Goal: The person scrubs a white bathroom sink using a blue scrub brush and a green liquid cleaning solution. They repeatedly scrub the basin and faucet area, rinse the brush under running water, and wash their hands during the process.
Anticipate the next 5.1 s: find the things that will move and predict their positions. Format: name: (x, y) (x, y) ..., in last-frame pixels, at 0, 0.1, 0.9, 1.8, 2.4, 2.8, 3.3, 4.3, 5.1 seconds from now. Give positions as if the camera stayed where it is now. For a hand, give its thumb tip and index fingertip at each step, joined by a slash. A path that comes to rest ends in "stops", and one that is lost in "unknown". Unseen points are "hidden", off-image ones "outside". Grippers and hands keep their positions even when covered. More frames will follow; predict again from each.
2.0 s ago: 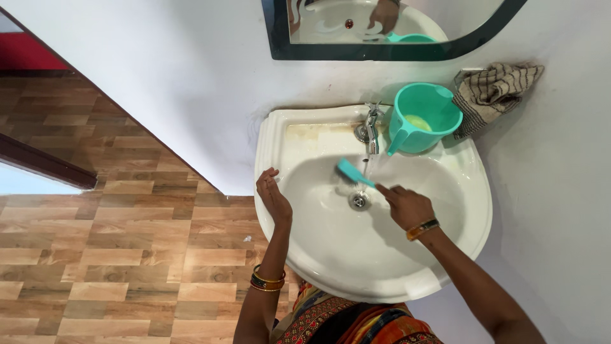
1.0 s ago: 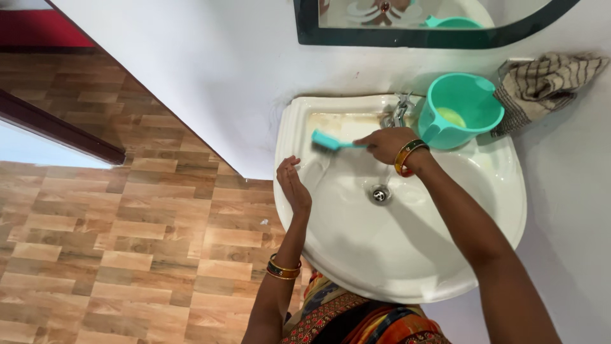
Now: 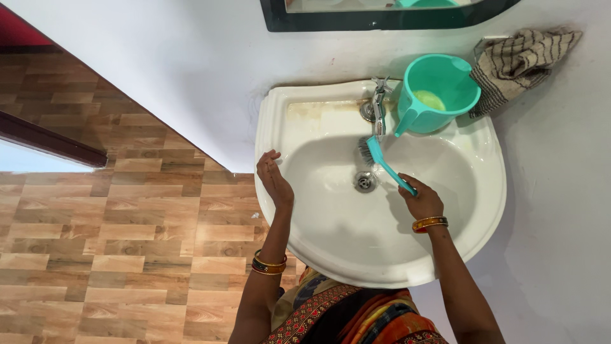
turquoise long-handled scrub brush: (391, 171) (392, 172) (343, 198) (407, 176) (388, 217) (359, 186) (409, 174) (423, 181) (412, 174)
left hand: (269, 161)/(276, 154) (270, 161)/(277, 155) (272, 156)/(276, 148) (276, 153)/(283, 145) (275, 153)/(285, 147) (277, 153)/(284, 144) (277, 152)/(287, 146) (331, 171)/(333, 162) (374, 147)/(387, 129)
right hand: (400, 188)/(400, 176) (402, 189)/(402, 176) (350, 209)/(344, 196) (415, 183)/(403, 171) (403, 223)/(389, 213) (358, 196)/(362, 188) (391, 178)/(406, 150) (382, 178)/(384, 171) (368, 168)/(371, 156)

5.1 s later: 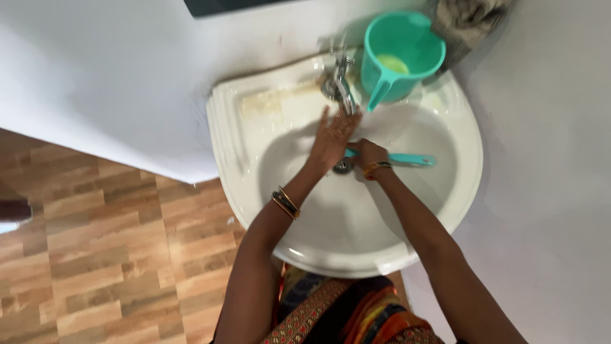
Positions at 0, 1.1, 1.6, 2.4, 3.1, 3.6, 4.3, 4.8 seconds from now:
turquoise long-handled scrub brush: (390, 158) (403, 215) (368, 184) (391, 154) (435, 184) (370, 167) (406, 189) (363, 168)
left hand: (349, 139)/(359, 118) (346, 128)/(335, 97) stops
right hand: (346, 161)/(346, 148) (373, 246)/(353, 231) (339, 174)/(334, 156) (357, 154)/(350, 146) (414, 225)/(393, 216) (340, 174)/(332, 159) (397, 232)/(374, 226) (330, 178)/(326, 169)

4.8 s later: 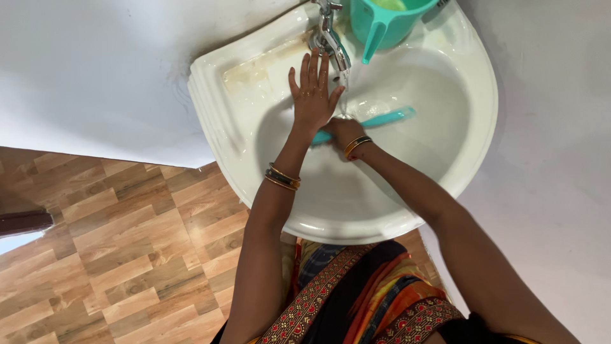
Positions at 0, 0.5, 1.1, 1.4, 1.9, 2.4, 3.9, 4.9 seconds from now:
turquoise long-handled scrub brush: (364, 125) (435, 104) (351, 139) (424, 89) (448, 133) (345, 167) (369, 146) (369, 146)
left hand: (342, 86)/(324, 54) (337, 85)/(318, 52) (339, 86)/(321, 54) (339, 88)/(321, 57) (338, 90)/(322, 60) (336, 94)/(321, 63) (300, 99)/(275, 81) (288, 136)/(289, 131)
right hand: (329, 142)/(324, 133) (426, 154)/(410, 152) (317, 140)/(311, 130) (383, 105)/(368, 93) (411, 156)/(389, 133) (335, 154)/(323, 123) (344, 93)/(335, 89) (294, 146)/(285, 149)

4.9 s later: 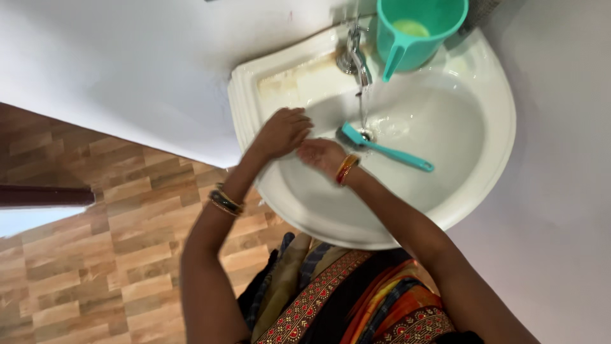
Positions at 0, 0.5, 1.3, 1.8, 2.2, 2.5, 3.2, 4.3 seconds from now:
left hand: (307, 133)/(308, 127) (345, 228)/(339, 203) (454, 204)/(441, 165) (445, 172)/(432, 155) (334, 114)/(347, 110) (335, 110)/(349, 103) (335, 104)/(360, 99) (343, 100)/(359, 95)
right hand: (312, 142)/(303, 145) (364, 220)/(365, 207) (442, 158)/(470, 131) (433, 93)/(475, 54) (356, 87)/(346, 90) (356, 96)/(350, 95) (342, 109)/(345, 107) (374, 101)/(370, 100)

